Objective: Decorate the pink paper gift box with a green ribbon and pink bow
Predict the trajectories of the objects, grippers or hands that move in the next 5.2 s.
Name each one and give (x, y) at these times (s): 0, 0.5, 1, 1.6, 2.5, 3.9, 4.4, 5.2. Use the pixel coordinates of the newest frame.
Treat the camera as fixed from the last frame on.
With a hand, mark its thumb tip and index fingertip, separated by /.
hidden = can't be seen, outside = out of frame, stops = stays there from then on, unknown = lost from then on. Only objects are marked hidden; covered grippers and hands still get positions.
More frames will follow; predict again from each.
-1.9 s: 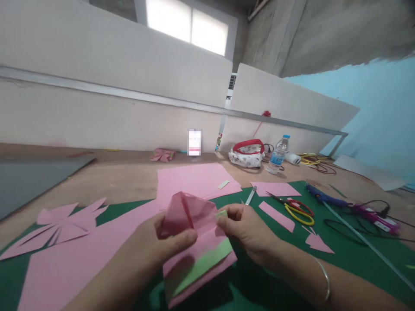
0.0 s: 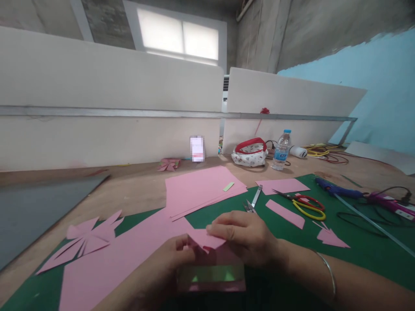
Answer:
pink paper gift box with green ribbon: (211, 262) (209, 242) (207, 239) (206, 243) (206, 266) (204, 237) (206, 235) (212, 242)
left hand: (215, 244)/(218, 241) (210, 244)/(192, 209) (202, 240)/(196, 211) (200, 243)/(198, 211) (205, 233)/(197, 229) (201, 226)/(195, 213) (205, 225)/(205, 215) unknown
right hand: (218, 247)/(205, 233) (220, 230)/(209, 222) (220, 236)/(203, 221) (224, 238)/(200, 229) (218, 234)/(227, 241) (218, 229)/(221, 212) (215, 251)/(213, 239) (223, 222)/(221, 218)

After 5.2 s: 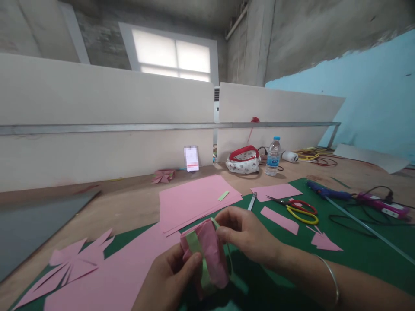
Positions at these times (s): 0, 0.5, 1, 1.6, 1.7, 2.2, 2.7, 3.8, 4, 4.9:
pink paper gift box with green ribbon: (206, 256) (210, 264) (214, 276) (217, 280) (218, 282) (219, 288) (204, 255) (196, 237) (199, 236) (208, 256)
right hand: (216, 234)/(215, 229) (220, 218)/(217, 221) (223, 247)/(216, 241) (222, 235)/(221, 243) (224, 241)/(222, 245) (220, 246)/(227, 248) (215, 219)/(223, 235) (209, 239)/(215, 237) (209, 240)/(218, 234) (219, 246)/(221, 239)

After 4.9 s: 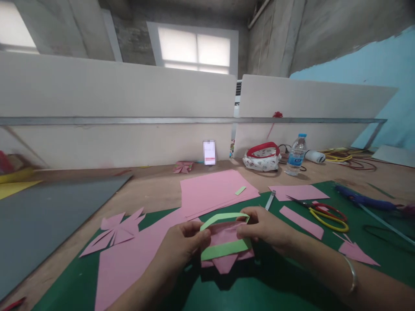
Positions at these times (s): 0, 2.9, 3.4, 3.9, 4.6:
pink paper gift box with green ribbon: (226, 244) (167, 196) stops
large pink paper bow cutout: (117, 230) hidden hidden (241, 276) (239, 271)
pink thread snips: hidden (266, 216) (285, 214) stops
short green paper strip: hidden (235, 240) (280, 245) (336, 251) (339, 248)
right hand: (238, 236)/(241, 230) (267, 230)/(264, 228) (233, 246)/(226, 240) (313, 230)/(313, 236) (245, 249)/(242, 246)

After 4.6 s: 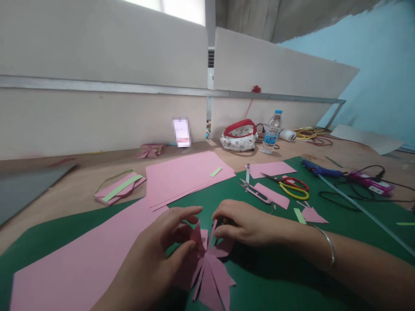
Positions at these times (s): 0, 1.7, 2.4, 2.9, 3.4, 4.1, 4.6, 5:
large pink paper bow cutout: (207, 257) (204, 235) (201, 265) (199, 259) (198, 238) (204, 243) stops
right hand: (214, 235)/(212, 230) (222, 233)/(210, 217) (223, 249)/(210, 220) (222, 257)/(204, 238) (222, 275)/(215, 241) (221, 239)/(206, 230) (218, 265)/(201, 232) (211, 257)/(212, 253)

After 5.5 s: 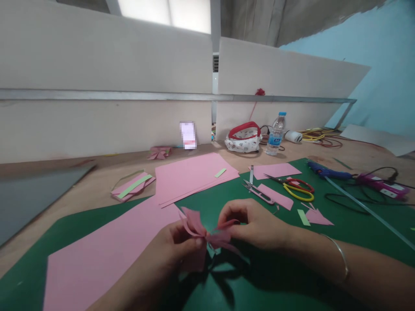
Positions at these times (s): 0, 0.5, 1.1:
large pink paper bow cutout: (207, 238) (217, 253) (214, 254)
left hand: (210, 238)/(207, 241) (217, 248)/(219, 252) (217, 252)/(216, 261)
right hand: (223, 233)/(221, 231) (239, 226)/(224, 230) (241, 226)/(218, 225)

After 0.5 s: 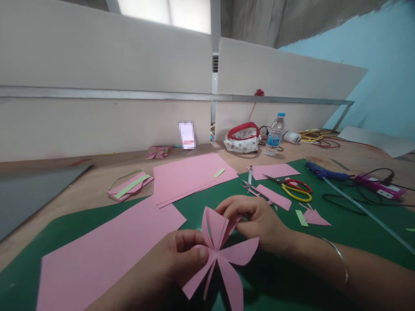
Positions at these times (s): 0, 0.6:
left hand: (215, 249)/(217, 253) (215, 253)/(214, 262)

